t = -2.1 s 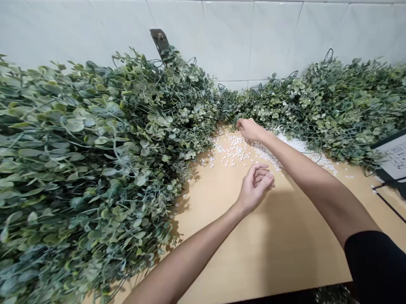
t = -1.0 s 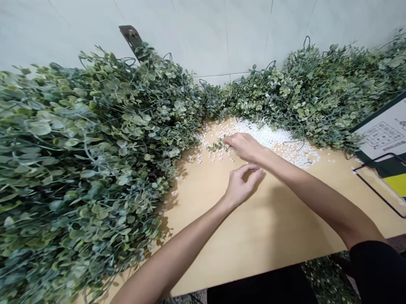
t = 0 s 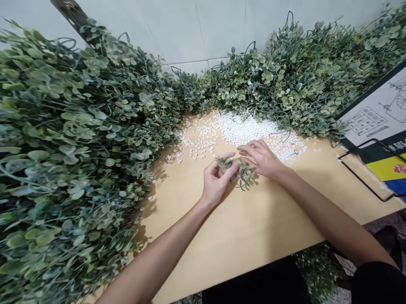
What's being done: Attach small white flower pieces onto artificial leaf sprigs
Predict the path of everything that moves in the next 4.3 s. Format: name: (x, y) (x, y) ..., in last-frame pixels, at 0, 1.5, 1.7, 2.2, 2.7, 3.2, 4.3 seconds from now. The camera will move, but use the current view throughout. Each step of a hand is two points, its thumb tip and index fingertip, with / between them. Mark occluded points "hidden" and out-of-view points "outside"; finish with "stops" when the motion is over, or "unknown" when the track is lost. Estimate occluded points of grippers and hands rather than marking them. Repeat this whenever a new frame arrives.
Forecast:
green artificial leaf sprig: (237, 169) (236, 183) stops
left hand: (237, 165)/(233, 156) (239, 162)/(237, 169) (240, 162)/(238, 170) (237, 163)/(237, 168) (239, 163)/(238, 169) (236, 162)/(235, 170) (233, 161)/(235, 166)
right hand: (244, 158)/(237, 150) (242, 159)/(245, 149) (242, 160)/(246, 150) (243, 158)/(246, 150) (244, 161)/(249, 153) (244, 165)/(249, 154) (244, 155)/(251, 148)

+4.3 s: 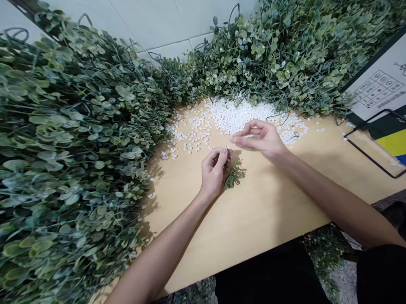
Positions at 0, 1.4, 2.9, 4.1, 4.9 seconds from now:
green artificial leaf sprig: (232, 171) (224, 161) (226, 162) (226, 165) (227, 166)
small white flower piece: (228, 147) (200, 151) (209, 146) (213, 149) (214, 149)
left hand: (227, 150)/(230, 156) (223, 150)/(213, 156) (236, 155)/(231, 151) (234, 154)/(234, 160) (235, 154)/(234, 160)
right hand: (237, 143)/(245, 135) (244, 166)/(231, 159) (241, 150)/(245, 136) (241, 153)/(245, 143) (241, 155)/(246, 144)

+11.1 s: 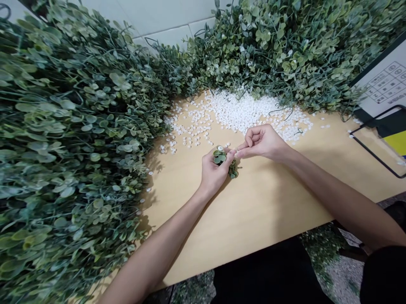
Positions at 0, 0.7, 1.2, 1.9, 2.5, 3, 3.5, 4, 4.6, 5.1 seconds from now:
green artificial leaf sprig: (226, 162) (238, 180) (216, 151) (219, 153) (220, 154) (221, 156) (221, 159) stops
small white flower piece: (220, 149) (238, 187) hidden hidden (196, 153) (205, 156) (206, 155) (205, 155) (210, 157) (213, 158)
small white flower piece: (235, 153) (252, 172) hidden hidden hidden hidden hidden hidden hidden hidden
small white flower piece: hidden hidden hidden (241, 137) (241, 140) (241, 144) (240, 148) (239, 148) stops
left hand: (238, 150)/(233, 157) (250, 179)/(255, 173) (230, 147)/(223, 138) (238, 150)/(228, 153) (237, 150)/(233, 147) (234, 149)/(233, 150) (236, 151)/(236, 157) (236, 151)/(236, 158) (237, 151)/(236, 157) (240, 152)/(238, 157)
right hand: (239, 159)/(251, 147) (229, 144)/(224, 145) (241, 136)/(243, 133) (242, 140)/(248, 131) (243, 144)/(249, 135) (243, 149)/(249, 138) (244, 151)/(251, 142) (243, 153)/(250, 142) (241, 156)/(250, 146) (241, 156)/(251, 146)

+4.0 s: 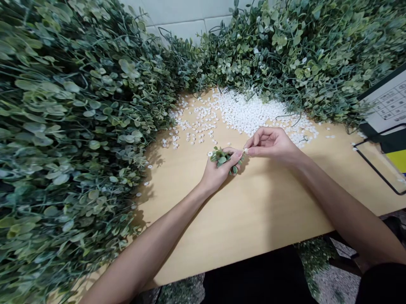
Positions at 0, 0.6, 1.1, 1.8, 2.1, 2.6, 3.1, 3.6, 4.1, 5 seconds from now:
green artificial leaf sprig: hidden hidden hidden hidden hidden hidden hidden hidden (199, 108) (250, 187)
small white flower piece: (210, 154) (214, 156) (218, 158) (218, 158) (213, 153) hidden hidden hidden hidden hidden
left hand: (242, 153)/(240, 159) (243, 153)/(240, 159) (245, 154)/(242, 159) (247, 156)/(242, 161) (243, 152)/(241, 157) (253, 170)/(249, 151) (254, 164)/(251, 163) (252, 165)/(250, 167) (215, 136)/(217, 129) (242, 212)/(265, 179)

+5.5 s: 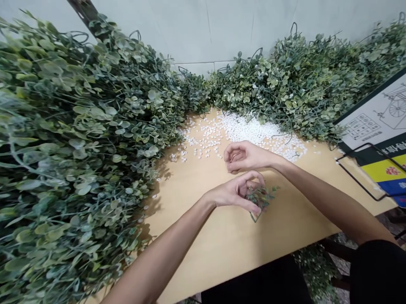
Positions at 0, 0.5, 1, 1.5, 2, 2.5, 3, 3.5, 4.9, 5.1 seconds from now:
green artificial leaf sprig: (260, 198) (260, 192) (253, 173) (252, 172) (251, 169) (252, 178) (251, 174) (249, 171) (249, 182) (249, 183)
small white flower piece: hidden hidden (262, 153) (263, 152) (258, 157) (257, 162) (256, 157) (252, 159) (252, 162) (252, 163)
left hand: (256, 212)/(262, 185) (262, 204)/(266, 186) (260, 178)/(250, 166) (257, 174)/(239, 165) (250, 165)/(245, 161) (248, 164)/(244, 162) (250, 167)/(244, 160) (247, 163)/(247, 166) (250, 165)/(248, 171) (251, 165)/(250, 171)
right hand: (229, 169)/(227, 162) (254, 142)/(260, 137) (266, 154)/(268, 147) (266, 155)/(269, 149) (261, 159)/(264, 153) (260, 164)/(260, 157) (259, 161)/(260, 151) (257, 160)/(257, 151) (256, 165)/(257, 153) (256, 165)/(257, 154)

